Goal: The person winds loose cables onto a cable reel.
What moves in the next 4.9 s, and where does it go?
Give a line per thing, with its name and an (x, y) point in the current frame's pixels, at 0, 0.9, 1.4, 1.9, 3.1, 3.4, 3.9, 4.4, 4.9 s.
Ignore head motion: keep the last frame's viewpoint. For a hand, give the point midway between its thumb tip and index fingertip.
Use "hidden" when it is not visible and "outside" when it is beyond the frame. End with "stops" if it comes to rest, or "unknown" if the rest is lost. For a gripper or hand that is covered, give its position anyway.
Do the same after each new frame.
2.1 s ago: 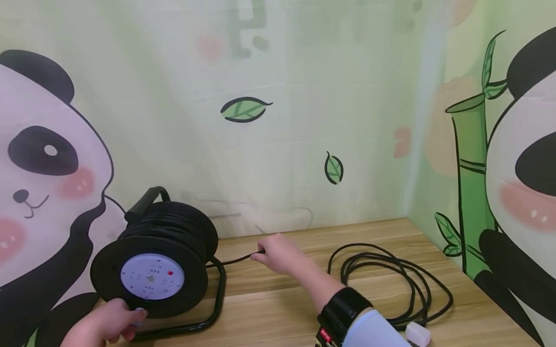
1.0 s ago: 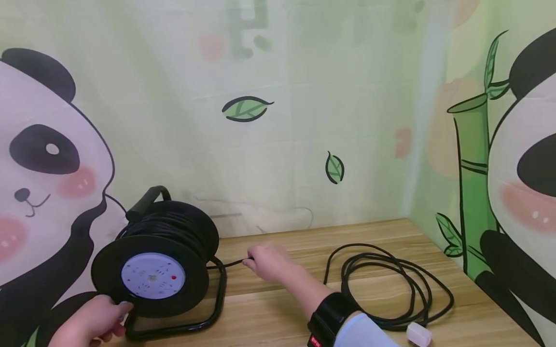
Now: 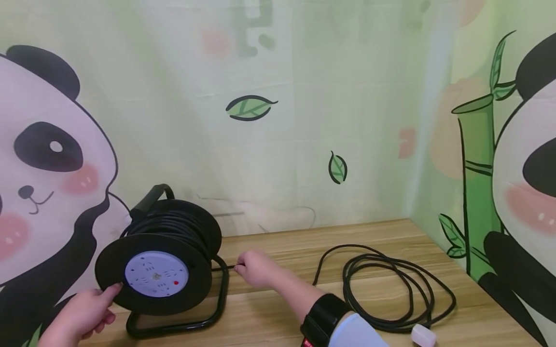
black cable with white plug: (387, 281) (393, 271) (383, 273) (396, 268) (399, 268) (417, 264) (420, 268) (417, 268) (415, 269)
left hand: (126, 290) (126, 289) (126, 290) (125, 288) (121, 275) (121, 267) (121, 254) (127, 243) (141, 240)
right hand: (238, 263) (302, 234) (322, 224) (349, 217) (346, 225) (340, 229) (329, 235) (318, 238) (308, 242)

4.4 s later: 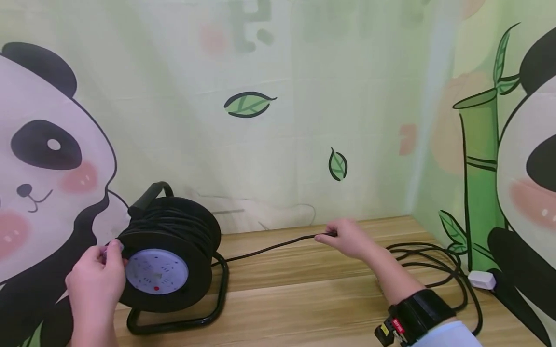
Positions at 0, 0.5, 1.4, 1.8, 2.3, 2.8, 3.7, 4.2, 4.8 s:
black cable with white plug: (417, 265) (415, 266) (404, 272) (400, 271) (391, 276) (384, 277) (384, 271) (384, 266) (380, 261)
left hand: (126, 241) (140, 238) (181, 243) (196, 249) (206, 268) (210, 278) stops
right hand: (317, 236) (307, 239) (280, 250) (269, 255) (251, 263) (236, 270) (250, 263) (270, 247) (294, 237)

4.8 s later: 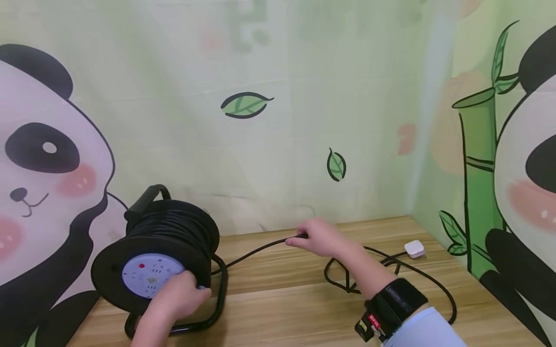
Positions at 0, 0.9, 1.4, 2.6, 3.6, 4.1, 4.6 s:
black cable with white plug: (378, 262) (378, 260) (376, 263) (368, 265) (371, 258) (367, 258) (359, 261)
left hand: (206, 282) (206, 282) (205, 287) (186, 307) (150, 307) (135, 304) (121, 290)
right hand: (292, 239) (354, 220) (356, 220) (336, 229) (307, 240) (296, 246) (279, 253)

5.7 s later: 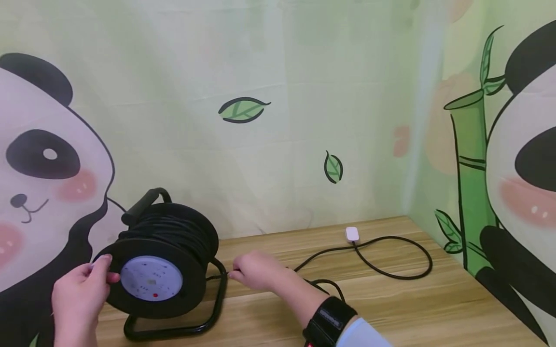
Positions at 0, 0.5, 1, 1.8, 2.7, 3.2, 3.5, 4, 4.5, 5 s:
black cable with white plug: (347, 258) (346, 257) (346, 256) (349, 263) (363, 253) (363, 253) (360, 252) (353, 255) (350, 260) (348, 254)
left hand: (121, 257) (132, 251) (133, 249) (129, 251) (126, 253) (128, 251) (134, 249) (149, 243) (168, 245) (193, 256)
right hand: (237, 270) (230, 272) (234, 272) (304, 244) (352, 229) (351, 230) (343, 232) (325, 236) (311, 240) (290, 246)

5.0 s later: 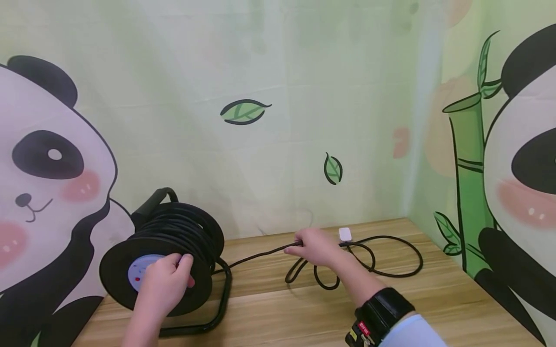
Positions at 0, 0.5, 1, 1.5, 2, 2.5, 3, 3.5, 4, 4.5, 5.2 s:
black cable with white plug: (347, 254) (341, 259) (333, 261) (330, 262) (328, 259) (330, 253) (331, 247) (337, 247) (335, 247) (335, 244) (320, 248)
left hand: (194, 255) (205, 271) (208, 285) (207, 291) (206, 289) (203, 293) (204, 291) stops
right hand: (290, 246) (273, 252) (257, 259) (248, 264) (259, 258) (277, 243) (280, 245) (289, 242) (303, 232) (298, 222) (299, 218)

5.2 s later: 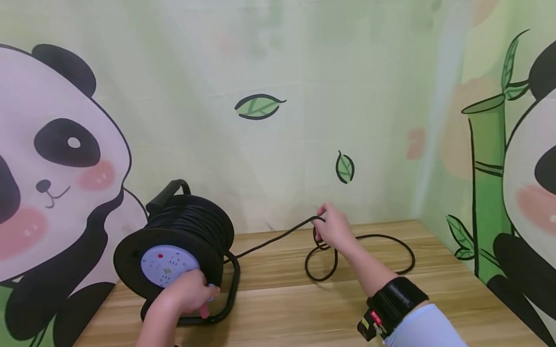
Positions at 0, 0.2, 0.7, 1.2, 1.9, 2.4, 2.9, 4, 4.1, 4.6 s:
black cable with white plug: (330, 247) (333, 246) (351, 245) (357, 245) (365, 238) (367, 239) (368, 240) (352, 240) (349, 242) (341, 265)
left hand: (216, 282) (216, 283) (215, 284) (216, 282) (216, 284) (214, 287) (209, 292) (183, 304) (182, 303) (172, 300)
right hand: (310, 215) (313, 212) (339, 218) (352, 215) (403, 206) (396, 204) (390, 211) (363, 221) (362, 222) (350, 224)

